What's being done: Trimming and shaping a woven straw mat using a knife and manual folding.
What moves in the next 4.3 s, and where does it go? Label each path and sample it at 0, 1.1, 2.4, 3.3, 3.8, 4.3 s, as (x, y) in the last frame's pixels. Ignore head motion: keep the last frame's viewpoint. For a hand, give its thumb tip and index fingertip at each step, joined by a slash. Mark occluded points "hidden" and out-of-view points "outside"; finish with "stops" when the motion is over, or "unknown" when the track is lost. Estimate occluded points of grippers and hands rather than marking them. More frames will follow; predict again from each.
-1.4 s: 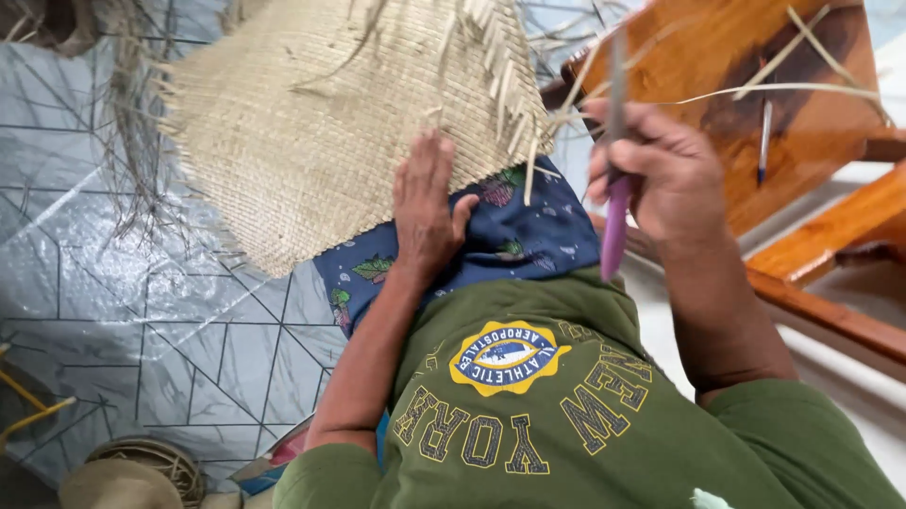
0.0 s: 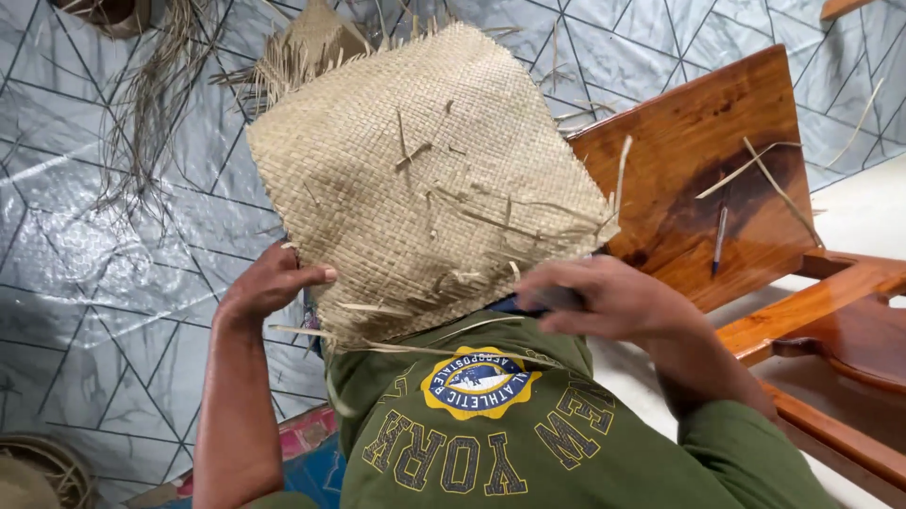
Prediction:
woven straw mat: (425, 184) (412, 179) (445, 176) (443, 163) (464, 137) (431, 186)
knife with purple handle: (549, 298) (559, 201) (572, 219) (567, 153) hidden hidden
left hand: (330, 276)/(330, 286) (392, 180)/(388, 154) (349, 161)/(327, 124) (313, 118)/(304, 128) (359, 264)/(368, 257) (397, 331)/(409, 349)
right hand: (535, 327)/(513, 289) (525, 222)/(551, 176) (552, 246)/(566, 200) (563, 180)/(562, 143) unknown

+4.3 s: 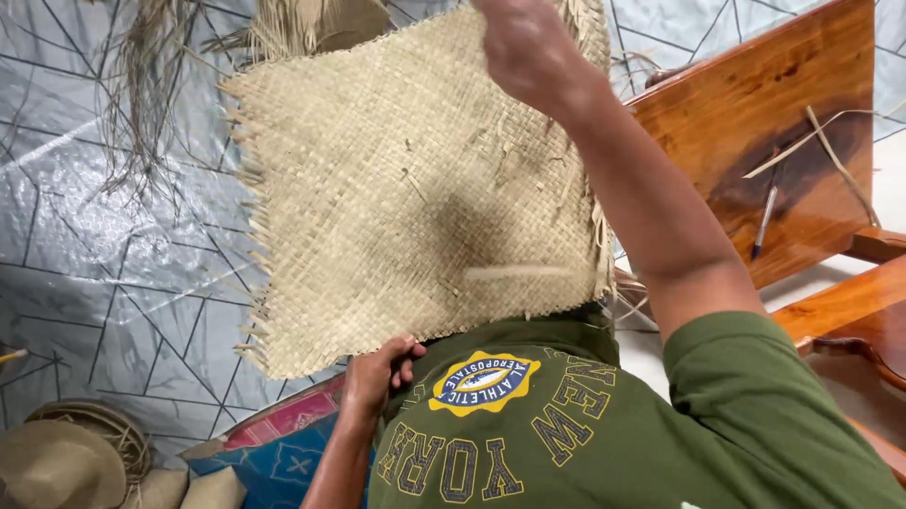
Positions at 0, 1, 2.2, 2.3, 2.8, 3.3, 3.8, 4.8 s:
knife with purple handle: hidden (526, 148) (508, 150) (509, 154) (543, 180) (525, 179) (515, 179) (563, 186)
left hand: (405, 339)/(420, 355) (492, 162)/(468, 171) (443, 102)/(433, 122) (410, 100)/(406, 113) (481, 181)/(484, 168) (482, 175)/(488, 182) (486, 177)/(484, 181) (486, 190)/(491, 192)
right hand: (506, 32)/(475, 7) (541, 162)/(515, 127) (517, 167)/(509, 134) (524, 173)/(507, 138) (552, 188)/(534, 151) (543, 188)/(515, 161) (531, 192)/(511, 166) (574, 202)/(558, 164)

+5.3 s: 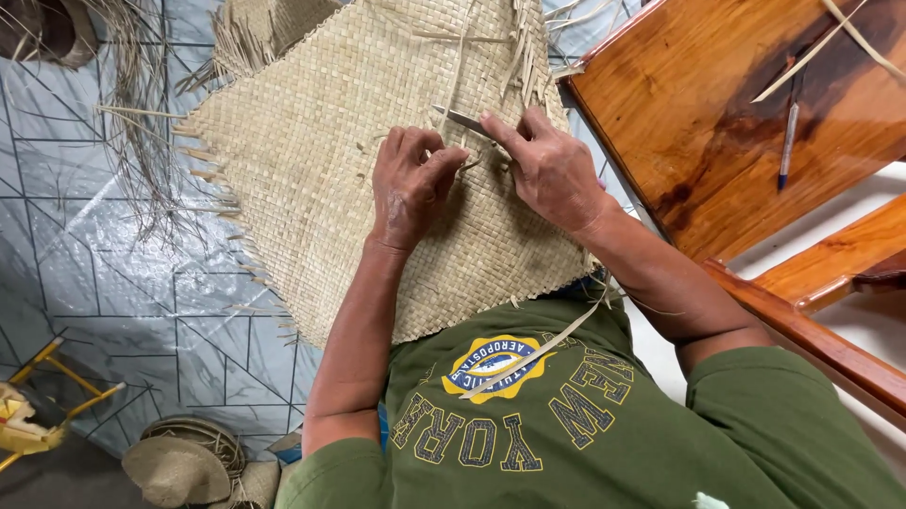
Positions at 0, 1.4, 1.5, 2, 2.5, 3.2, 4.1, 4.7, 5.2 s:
woven straw mat: (394, 156) (389, 146) (385, 147) (383, 159) (374, 176) (366, 156) (382, 157) (386, 152) (404, 137)
knife with purple handle: (493, 134) (531, 163) (534, 161) (564, 127) (592, 149) (547, 119) (503, 178) (494, 187) (598, 218)
left hand: (455, 150)/(460, 161) (443, 141)/(440, 138) (438, 138)/(433, 133) (365, 104)/(340, 88) (218, 177)/(185, 167) (273, 156)/(229, 121) (437, 118)/(433, 123) (438, 91)/(427, 96) (302, 22)/(273, 8)
right hand: (517, 141)/(478, 110) (545, 167)/(509, 135) (548, 164)/(507, 142) (560, 146)/(553, 128) (571, 175)/(577, 146) (540, 127)/(532, 69) (507, 195)/(496, 141) (496, 199)/(491, 139) (576, 225)/(573, 229)

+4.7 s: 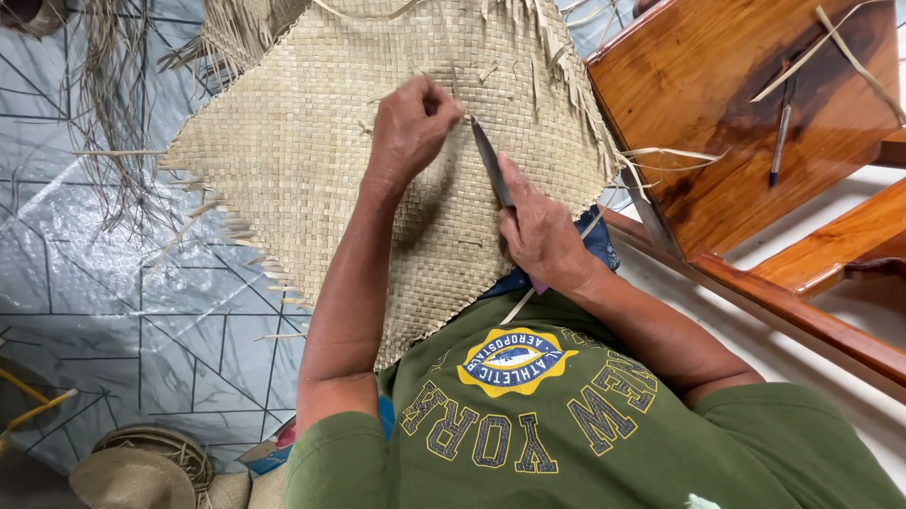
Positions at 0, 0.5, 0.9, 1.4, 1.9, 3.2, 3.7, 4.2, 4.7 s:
woven straw mat: (396, 158) (414, 145) (411, 75) (420, 111) (434, 170) (428, 169) (435, 156) (438, 157) (442, 159)
knife with purple handle: (505, 201) (601, 236) (664, 127) (660, 131) (633, 132) (497, 197) (494, 185) (530, 185) (529, 186)
left hand: (452, 101)/(441, 105) (314, 21)/(284, 4) outside/(282, 5) (270, 249)/(268, 265) (435, 229)/(406, 206) (453, 186)/(444, 195) (390, 122)/(395, 135) (427, 107)/(445, 106) (423, 190)/(409, 198)
right hand: (506, 212)/(506, 153) (580, 242)/(576, 245) (655, 103)/(655, 139) (626, 133)/(650, 151) (587, 156)/(610, 143) (523, 216)/(488, 179) (525, 215)/(500, 174) (546, 210)/(521, 159) (545, 206)/(518, 161)

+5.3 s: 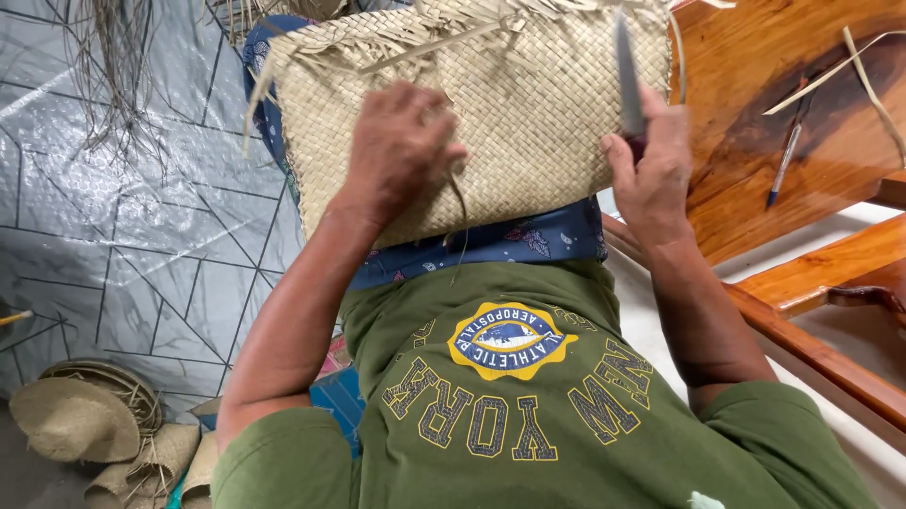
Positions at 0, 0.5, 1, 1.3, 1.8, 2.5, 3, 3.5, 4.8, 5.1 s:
woven straw mat: (474, 120) (450, 125) (505, 72) (501, 81) (486, 88) (487, 85) (487, 83) (496, 77) (510, 83) (514, 80)
knife with purple handle: (633, 124) (634, 137) (763, 106) (653, 177) (651, 172) (658, 163) (658, 162) (567, 178) (545, 153) (560, 155)
left hand: (455, 144)/(440, 118) (353, 161)/(293, 132) (320, 82)/(239, 4) (483, 83)/(495, 63) (464, 111)/(461, 115) (484, 91)/(478, 93) (492, 99)/(488, 108) (470, 123)/(474, 109) (480, 107)/(476, 121) (488, 103)/(483, 116)
right hand: (604, 132)/(635, 88) (610, 144)/(622, 131) (687, 157)/(700, 129) (626, 189)/(635, 181) (628, 182)/(631, 174) (632, 174)/(642, 167) (634, 172)/(649, 157) (568, 200)/(578, 141) (557, 196)/(550, 145) (565, 183)/(563, 131)

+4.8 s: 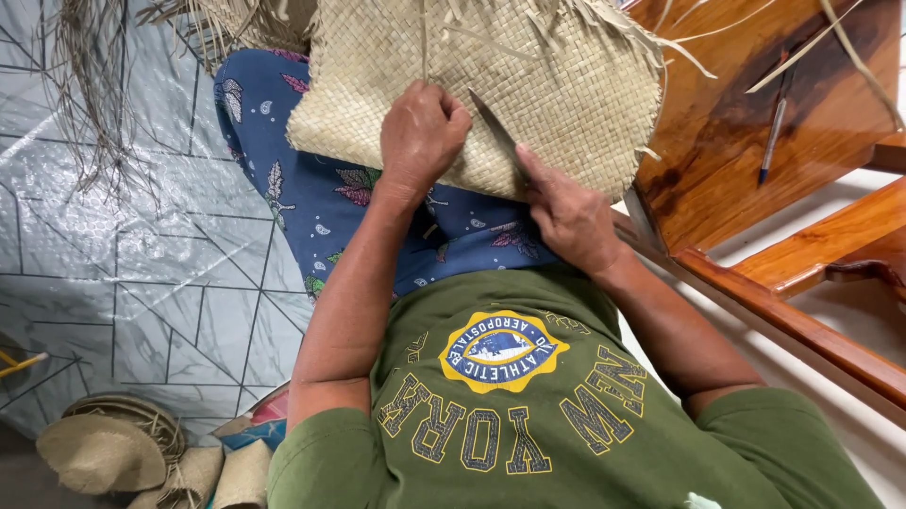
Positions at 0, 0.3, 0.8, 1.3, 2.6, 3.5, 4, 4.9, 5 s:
knife with purple handle: (521, 156) (536, 158) (509, 155) (503, 150) (502, 156) (500, 154) (494, 155) (562, 135) (676, 76)
left hand: (452, 112)/(450, 127) (460, 109)/(456, 123) (463, 106)/(459, 119) (459, 111)/(457, 120) (440, 123)/(433, 124) (442, 120)/(440, 127) (440, 126)/(445, 140) (355, 139)/(291, 110) (350, 143)/(294, 118)
right hand: (538, 197)/(525, 148) (545, 186)/(535, 134) (527, 184)/(509, 133) (524, 182)/(508, 139) (526, 194)/(504, 146) (525, 196)/(504, 147) (520, 188)/(499, 148) (563, 160)/(564, 115) (647, 103)/(659, 80)

